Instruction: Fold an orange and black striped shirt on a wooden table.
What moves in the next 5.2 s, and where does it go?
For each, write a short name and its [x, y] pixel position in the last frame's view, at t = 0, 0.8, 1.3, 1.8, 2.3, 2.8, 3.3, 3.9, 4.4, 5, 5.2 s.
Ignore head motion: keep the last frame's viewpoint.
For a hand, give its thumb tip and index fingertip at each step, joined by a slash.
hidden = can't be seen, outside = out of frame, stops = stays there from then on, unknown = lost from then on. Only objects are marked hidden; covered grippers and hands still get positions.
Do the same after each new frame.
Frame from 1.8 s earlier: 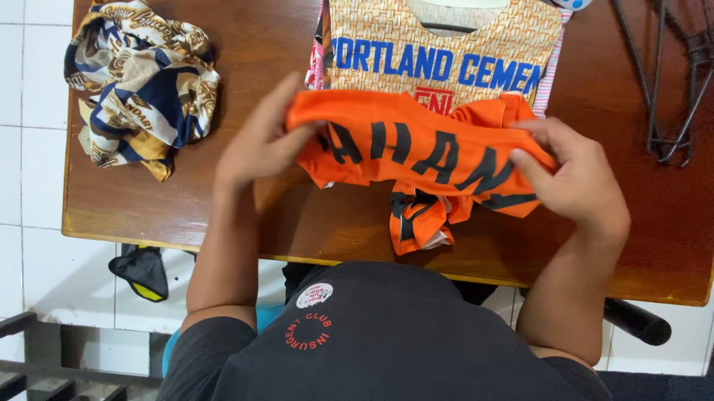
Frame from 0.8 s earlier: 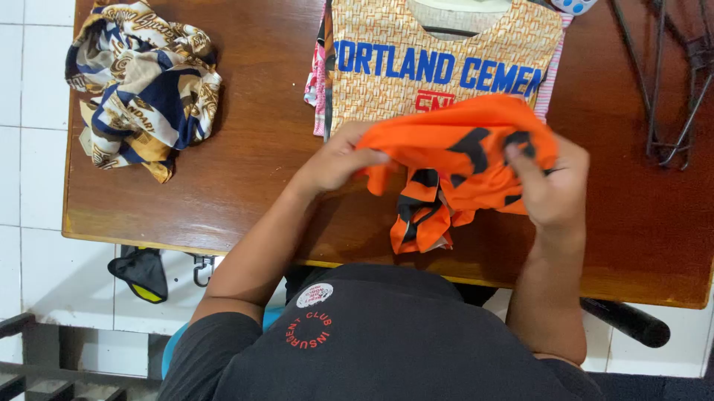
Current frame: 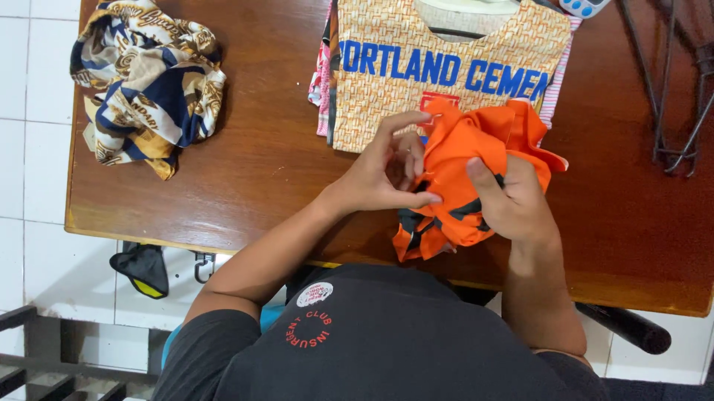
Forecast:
orange and black striped shirt: [469, 173] [490, 184] [491, 185] [477, 179] [478, 184] [425, 169] [422, 133] [419, 155] [438, 230] [428, 219] [433, 219]
left hand: [436, 204]/[427, 116] [402, 139]/[379, 157] [358, 203]/[350, 174] [268, 140]/[287, 131] [319, 138]/[319, 122] [205, 103]/[201, 112] [225, 77]/[223, 86] [305, 146]/[299, 133] [286, 147]/[287, 150] [270, 154]/[254, 137] [273, 159]/[249, 149]
right hand: [478, 160]/[468, 182] [638, 156]/[572, 154] [664, 158]/[628, 149] [680, 157]/[661, 120] [626, 156]/[653, 125] [583, 155]/[591, 105] [580, 121]/[619, 58] [521, 171]/[517, 148] [598, 229]/[586, 232] [520, 225]/[528, 196] [504, 235]/[536, 225]

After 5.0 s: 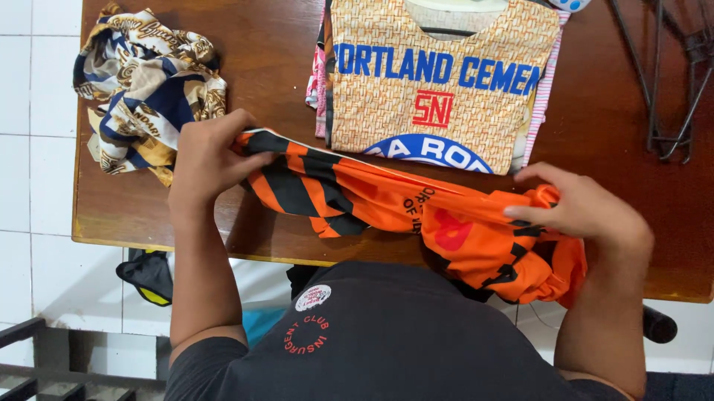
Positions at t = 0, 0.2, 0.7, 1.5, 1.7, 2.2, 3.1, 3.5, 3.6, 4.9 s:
orange and black striped shirt: [424, 212] [428, 212] [428, 195] [430, 198] [431, 198] [420, 186] [420, 156] [415, 157] [415, 161] [415, 173]
left hand: [269, 155]/[254, 139] [272, 160]/[249, 151] [243, 143]/[232, 138] [213, 157]/[235, 151] [215, 162]/[243, 153] [199, 116]/[208, 106] [287, 130]/[275, 131] [331, 225]/[332, 210] [320, 220]/[326, 211] [243, 216]/[238, 205]
right hand: [514, 215]/[521, 187] [499, 225]/[529, 214] [564, 161]/[599, 156] [584, 149]/[626, 147] [600, 157]/[627, 142] [565, 171]/[555, 170] [538, 163]/[558, 158] [517, 279]/[520, 259] [525, 270]/[524, 261] [593, 233]/[599, 204]

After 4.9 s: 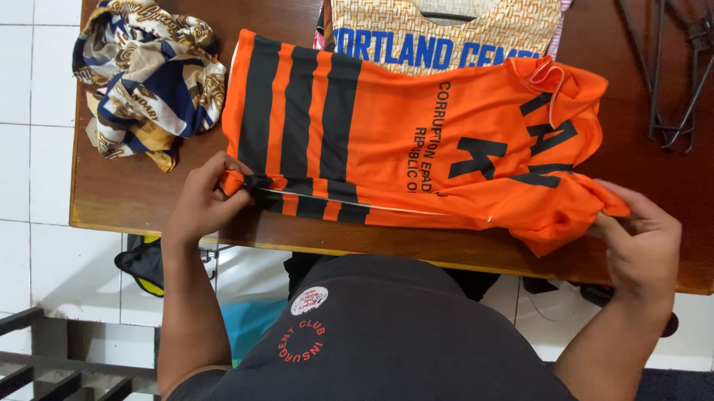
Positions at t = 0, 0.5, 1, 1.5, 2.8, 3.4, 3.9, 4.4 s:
left hand: [242, 194]/[237, 183] [276, 200]/[268, 162] [240, 173]/[218, 180] [264, 201]/[258, 190] [217, 188]/[214, 196] [220, 179]/[208, 175] [239, 174]/[225, 168] [184, 146]/[210, 132]
right hand: [596, 213]/[602, 183] [632, 184]/[626, 173] [597, 172]/[574, 170] [603, 174]/[596, 214] [602, 177]/[573, 195] [615, 195]/[595, 194] [617, 175]/[612, 172] [630, 187]/[622, 185]

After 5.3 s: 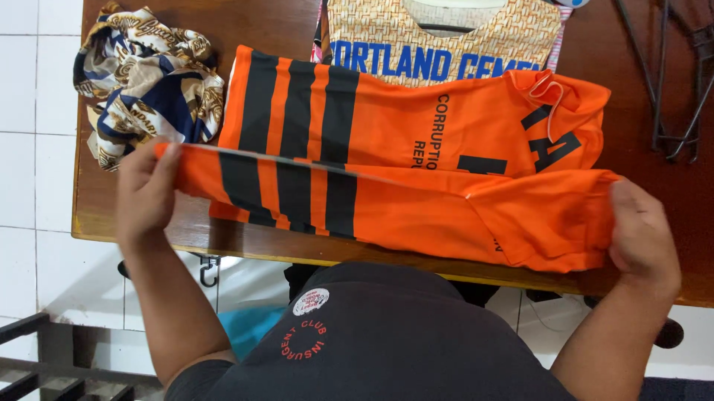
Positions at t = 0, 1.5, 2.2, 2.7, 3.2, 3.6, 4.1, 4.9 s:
orange and black striped shirt: [411, 167] [403, 174] [403, 187] [399, 201] [399, 206] [403, 207] [407, 208] [405, 192]
left hand: [179, 153]/[176, 176] [254, 87]/[251, 63] [206, 103]/[204, 102] [212, 120]/[202, 149] [210, 116]/[202, 102] [214, 117]/[216, 108] [206, 117]/[200, 116] [227, 106]/[221, 101]
right hand: [610, 187]/[592, 183] [569, 143]/[572, 147] [630, 174]/[615, 185] [557, 171]/[556, 169] [563, 172]/[582, 151] [567, 183]/[569, 175] [596, 182]/[604, 172] [598, 183]/[600, 159]

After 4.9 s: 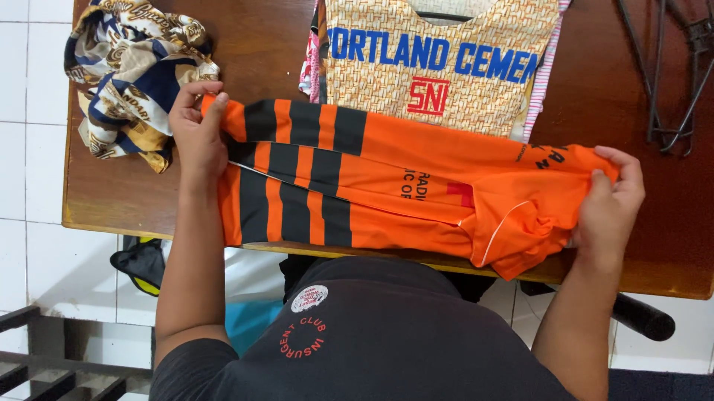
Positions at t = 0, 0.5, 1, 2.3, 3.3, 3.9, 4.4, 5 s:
orange and black striped shirt: [404, 184] [407, 181] [407, 173] [411, 167] [402, 184] [407, 179] stops
left hand: [224, 93]/[217, 87] [196, 70]/[200, 57] [212, 59]/[206, 46] [282, 195]/[256, 199] [225, 237]/[211, 236] [258, 149]/[244, 139] [237, 73]/[234, 77] [264, 199]/[257, 168]
right hand: [597, 177]/[599, 153] [642, 158]/[643, 146] [615, 139]/[624, 121] [548, 221]/[555, 214] [588, 254]/[587, 248] [516, 211]/[533, 185] [614, 134]/[622, 145] [543, 243]/[555, 206]

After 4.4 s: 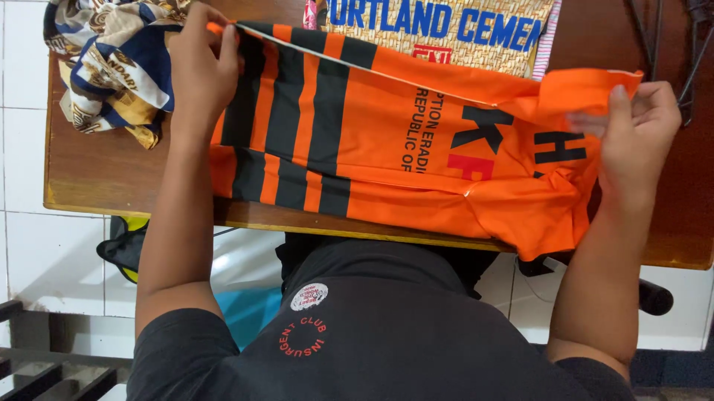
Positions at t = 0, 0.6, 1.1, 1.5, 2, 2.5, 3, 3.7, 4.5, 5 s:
orange and black striped shirt: [407, 139] [409, 138] [406, 142] [408, 133] [409, 130] [407, 134] [405, 134] [406, 134] [403, 157] [402, 150]
left hand: [231, 26]/[228, 31] [261, 164]/[253, 132] [208, 209]/[170, 197] [200, 155]/[189, 156] [204, 123]/[204, 118] [187, 133]/[191, 137] [173, 135]/[179, 138] [195, 144]/[193, 149] [198, 166]/[194, 176] [195, 150]/[194, 155]
right hand: [618, 90]/[626, 101] [546, 208]/[558, 170] [589, 222]/[599, 217] [596, 162]/[612, 158] [540, 198]/[550, 148] [541, 190]/[537, 180] [621, 139]/[619, 144] [579, 190]/[587, 203] [565, 225]/[572, 238] [584, 196]/[572, 198]

